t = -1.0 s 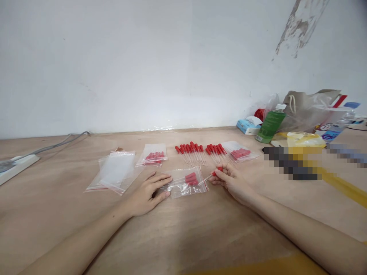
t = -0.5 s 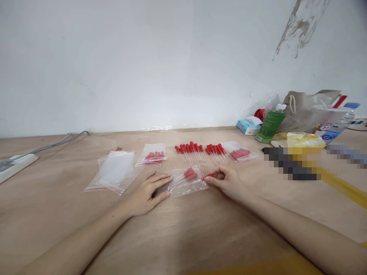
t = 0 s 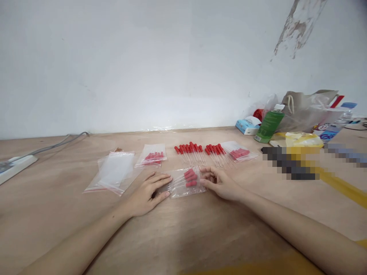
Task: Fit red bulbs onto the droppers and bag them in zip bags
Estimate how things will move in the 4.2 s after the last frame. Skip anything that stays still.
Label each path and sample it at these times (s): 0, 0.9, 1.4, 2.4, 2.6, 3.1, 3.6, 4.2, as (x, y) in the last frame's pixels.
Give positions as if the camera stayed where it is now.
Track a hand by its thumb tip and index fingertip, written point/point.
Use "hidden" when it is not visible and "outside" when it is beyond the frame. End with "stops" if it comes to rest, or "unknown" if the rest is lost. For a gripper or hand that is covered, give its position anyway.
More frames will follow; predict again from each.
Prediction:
dropper with red bulb: hidden hidden (219, 149) (213, 167) (213, 167) (206, 171) (195, 184) (188, 187)
left hand: (169, 193)/(174, 179) (167, 192)/(174, 180) (166, 192)/(174, 178) (167, 197)/(177, 187) (167, 197)/(178, 188) (167, 197)/(178, 189) stops
right hand: (201, 181)/(197, 175) (210, 146)/(212, 144) (216, 139)/(217, 137) (224, 158)/(224, 156) (222, 159)/(223, 157) (215, 166)/(216, 165) (203, 178)/(203, 179) (196, 181)/(203, 182)

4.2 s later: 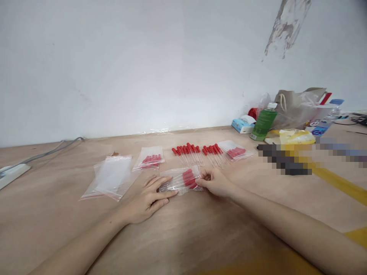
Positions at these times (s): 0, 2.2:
clear zip bag with red droppers: (182, 180) (225, 146)
left hand: (166, 200)/(178, 192) (131, 173)/(124, 169)
right hand: (194, 182)/(202, 182) (228, 144)/(231, 145)

